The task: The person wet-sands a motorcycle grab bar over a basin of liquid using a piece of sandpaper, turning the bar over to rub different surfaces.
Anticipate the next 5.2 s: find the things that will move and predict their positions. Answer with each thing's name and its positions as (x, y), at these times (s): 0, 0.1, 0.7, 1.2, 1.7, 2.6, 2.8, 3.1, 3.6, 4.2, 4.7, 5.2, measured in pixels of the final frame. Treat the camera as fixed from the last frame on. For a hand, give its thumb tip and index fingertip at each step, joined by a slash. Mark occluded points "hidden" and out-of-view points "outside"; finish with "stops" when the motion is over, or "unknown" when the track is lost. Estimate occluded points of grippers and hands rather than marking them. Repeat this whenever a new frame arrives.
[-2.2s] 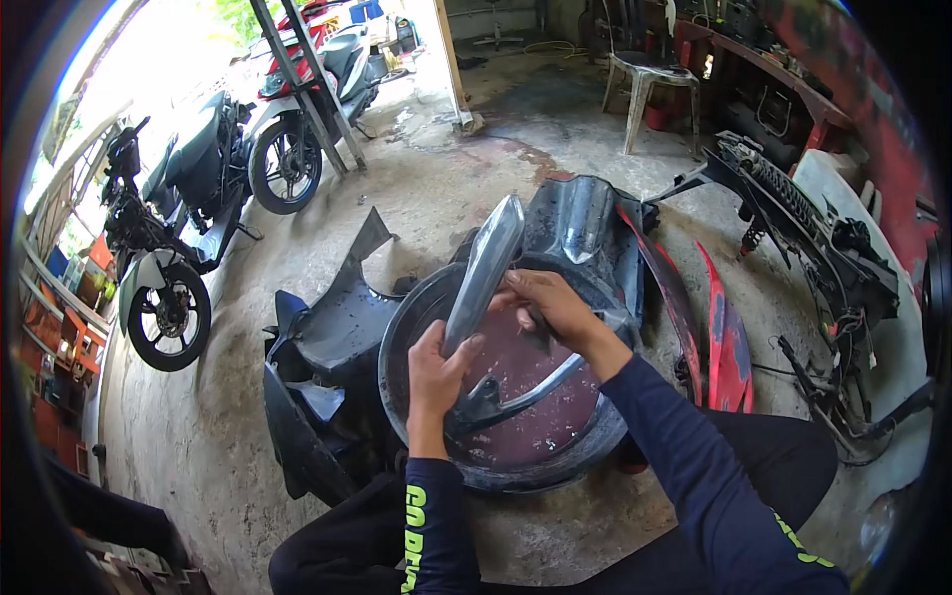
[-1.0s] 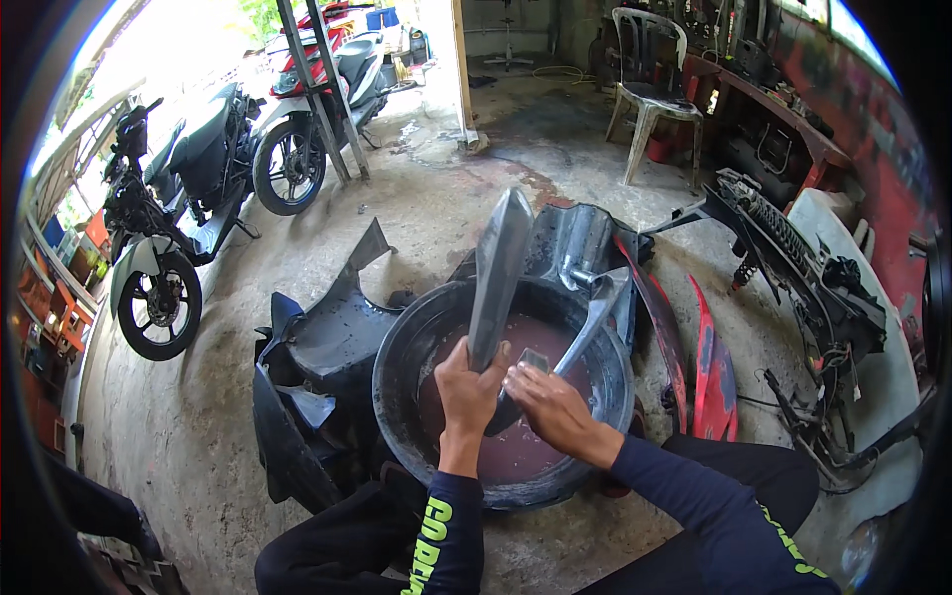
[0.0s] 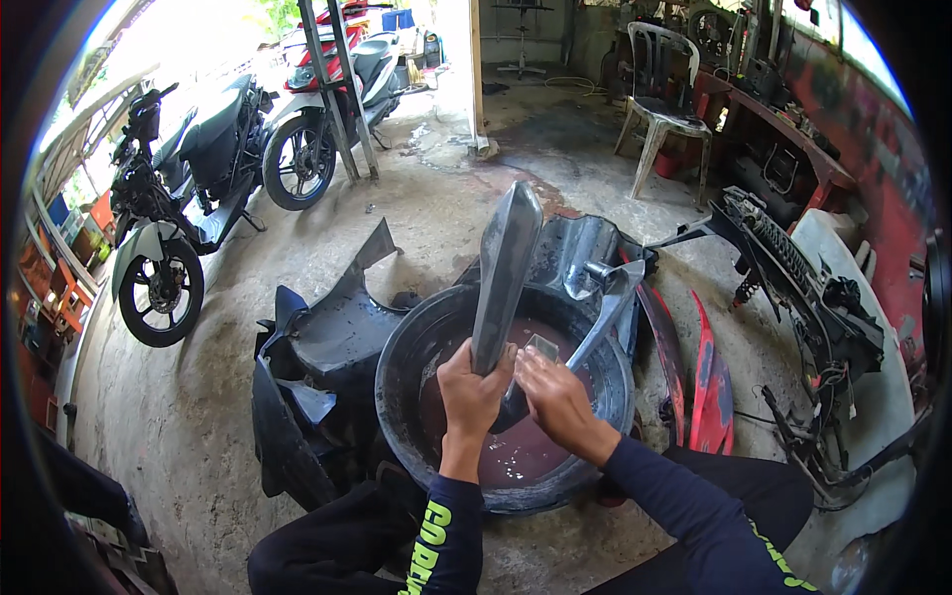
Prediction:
grey U-shaped motorcycle grab bar: (495, 306) (490, 309) (497, 312) (491, 314) (482, 311) (497, 318) (496, 318) (496, 317) (482, 317) (477, 311) (462, 334) (423, 326)
small piece of sandpaper: (541, 348) (530, 374) (534, 362) (528, 366) (535, 347) (521, 361) (524, 347) (523, 340) (538, 349) (539, 340) (540, 329) (479, 389)
left hand: (509, 343)/(504, 349) (505, 344)/(499, 350) (511, 349)/(502, 350) (504, 348)/(496, 347) (495, 348)/(488, 350) (506, 353)/(496, 352) (504, 352)/(494, 350) (503, 352)/(492, 350) (499, 348)/(491, 353) (497, 346)/(490, 349) (492, 359)/(479, 365) (461, 350)/(456, 363)
right hand: (531, 387)/(515, 361) (524, 412)/(504, 389) (528, 398)/(512, 372) (528, 400)/(508, 377) (526, 397)/(505, 373) (511, 403)/(494, 389) (513, 393)/(500, 379) (511, 389)/(502, 379) (529, 389)/(509, 362) (525, 390)/(508, 366) (550, 344)/(541, 321) (498, 405)/(483, 378)

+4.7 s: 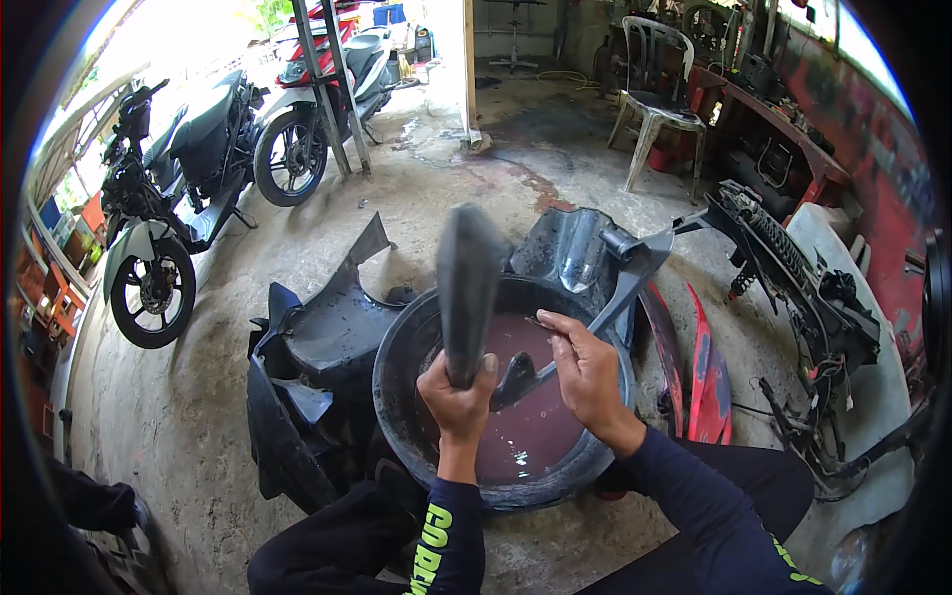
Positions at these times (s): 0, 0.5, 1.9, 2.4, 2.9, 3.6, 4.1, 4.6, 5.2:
grey U-shaped motorcycle grab bar: (464, 327) (425, 320) (409, 325) (418, 323) (415, 338) (432, 334) (422, 335) (415, 334) (411, 333)
small piece of sandpaper: (544, 321) (482, 383) (479, 377) (483, 382) (516, 342) (537, 338) (515, 350) (535, 334) (513, 334)
left hand: (496, 352)/(482, 359) (464, 344)/(459, 357) (456, 338)/(455, 353) (460, 342)/(460, 362) (460, 348)/(460, 370) (470, 346)/(470, 366) (463, 346)/(464, 367) stops
right hand: (555, 336)/(546, 313) (501, 400)/(486, 372) (490, 382)/(479, 361) (489, 384)/(480, 365) (527, 356)/(522, 328) (517, 366)/(510, 339) (518, 378)/(505, 348) (520, 374)/(506, 339) (512, 374)/(502, 345)

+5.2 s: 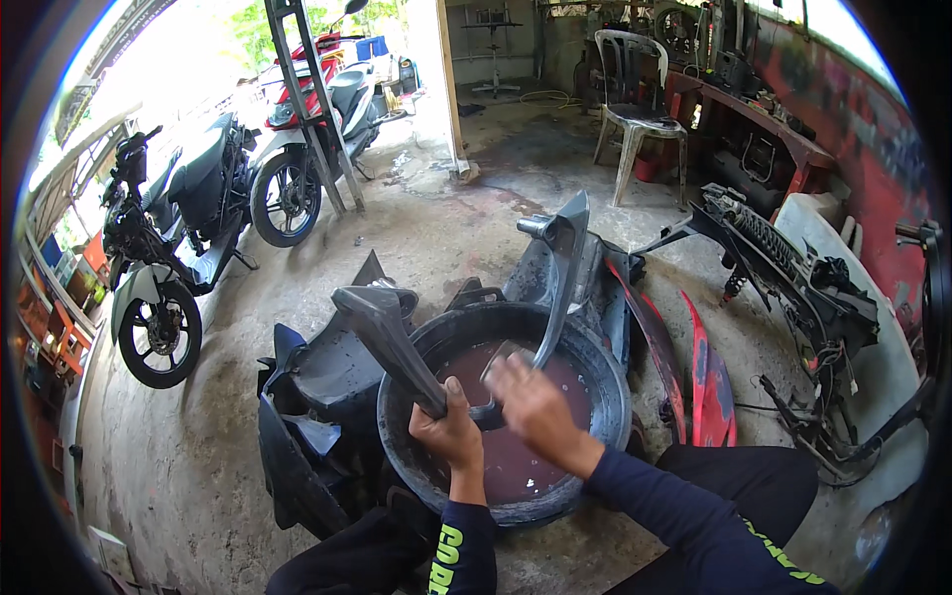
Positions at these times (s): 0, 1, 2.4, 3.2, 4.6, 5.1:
grey U-shaped motorcycle grab bar: (406, 366) (394, 394) (451, 380) (471, 336) (476, 362) (516, 370)
small piece of sandpaper: (503, 360) (574, 349) hidden hidden (504, 383) (549, 385)
left hand: (450, 374)/(453, 392) (432, 390)/(441, 401) (494, 373)/(482, 368) (513, 364)/(516, 358) (462, 370)/(461, 354) (476, 360)/(486, 358)
right hand: (505, 398)/(493, 371) (588, 350)/(579, 335) (540, 371)/(555, 348) (542, 381)/(563, 364) (527, 385)/(518, 368) (550, 404)/(546, 380)

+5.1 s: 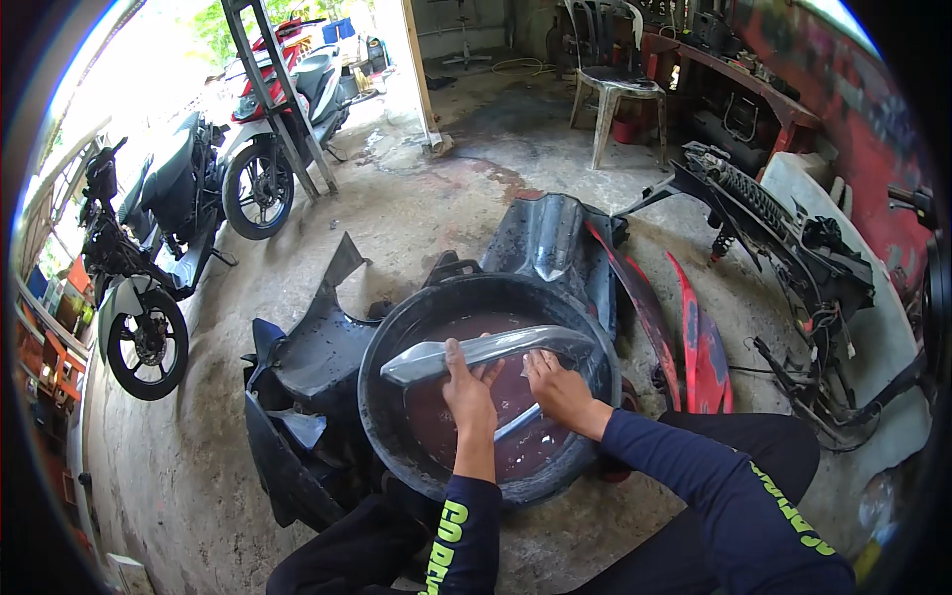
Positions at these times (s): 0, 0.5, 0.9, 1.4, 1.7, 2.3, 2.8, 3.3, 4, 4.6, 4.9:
grey U-shaped motorcycle grab bar: (495, 345) (513, 344) (515, 341) (516, 343) (519, 342) stops
small piece of sandpaper: (534, 357) (551, 377) (547, 370) (546, 372) (547, 378) (551, 367) (549, 387) (552, 370) (550, 385) (548, 378) (549, 369)
left hand: (452, 339)/(464, 335) (476, 322)/(492, 327) (480, 321)/(488, 324) (484, 318)/(488, 322) (487, 318)/(488, 322) (489, 316)/(493, 319) stops
right hand: (536, 378)/(530, 352) (551, 400)/(545, 372) (546, 399)/(542, 373) (545, 393)/(544, 368) (545, 400)/(542, 374) (549, 399)/(545, 373) (546, 415)/(541, 390) (551, 399)/(543, 374) (549, 405)/(546, 381) (545, 405)/(542, 381) (546, 397)/(543, 372)

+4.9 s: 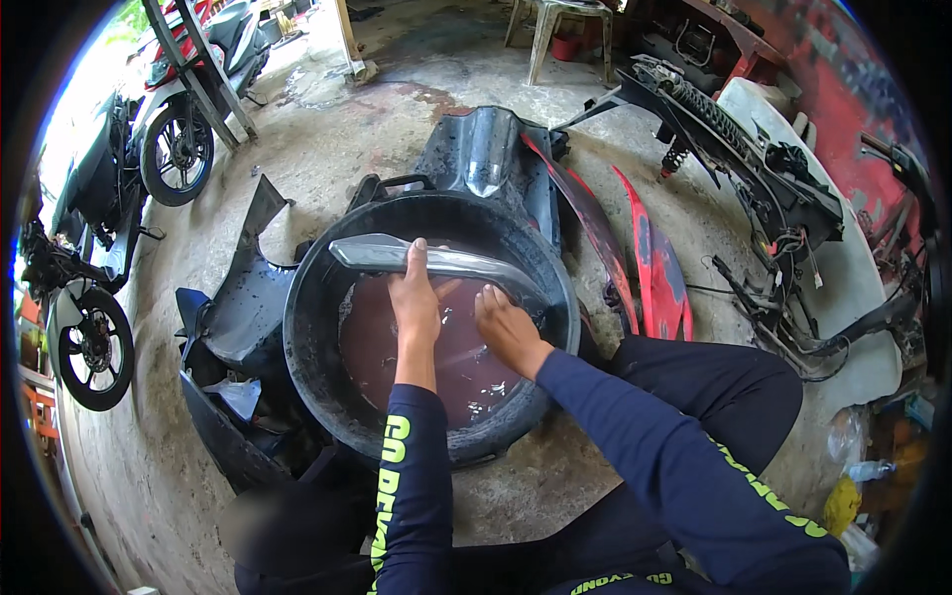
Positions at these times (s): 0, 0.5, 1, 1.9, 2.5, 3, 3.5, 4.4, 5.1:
small piece of sandpaper: (488, 295) (487, 301) (485, 306) (480, 325) (488, 307) (485, 294) (482, 303) stops
right hand: (488, 326)/(481, 299) (489, 333)/(482, 305) (492, 337)/(482, 308) (497, 341)/(479, 325) (499, 341)/(483, 315) (489, 323)/(477, 300) (487, 332)/(478, 313) (495, 336)/(485, 314) (491, 325)/(482, 307)

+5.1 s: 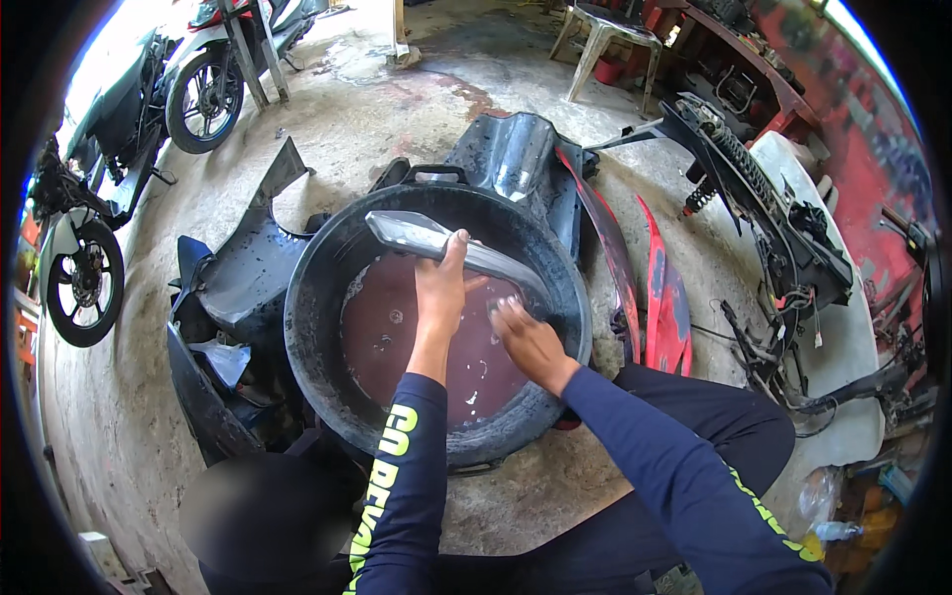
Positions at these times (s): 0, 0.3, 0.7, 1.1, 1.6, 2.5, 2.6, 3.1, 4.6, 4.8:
grey U-shaped motorcycle grab bar: (480, 257) (479, 261) (481, 261) (480, 262) (480, 261) (485, 251) (490, 250) (529, 300) (480, 394) (480, 394)
small piece of sandpaper: (504, 306) (502, 314) hidden hidden hidden hidden hidden hidden (474, 358) (472, 358)
left hand: (457, 228)/(454, 233) (460, 231)/(459, 235) (463, 230)/(459, 235) (460, 230)/(456, 236) (461, 229)/(452, 234) (473, 219)/(466, 227) (483, 215)/(475, 226) (542, 269)/(501, 263) (458, 353)/(460, 348) (462, 362)/(460, 351)
right hand: (502, 329)/(497, 309) (507, 338)/(499, 317) (514, 352)/(511, 314) (503, 356)/(505, 301) (516, 362)/(523, 306) (525, 349)/(515, 298) (525, 345)/(515, 297) (474, 357)/(486, 355) (485, 364)/(487, 350) (482, 361)/(485, 349)

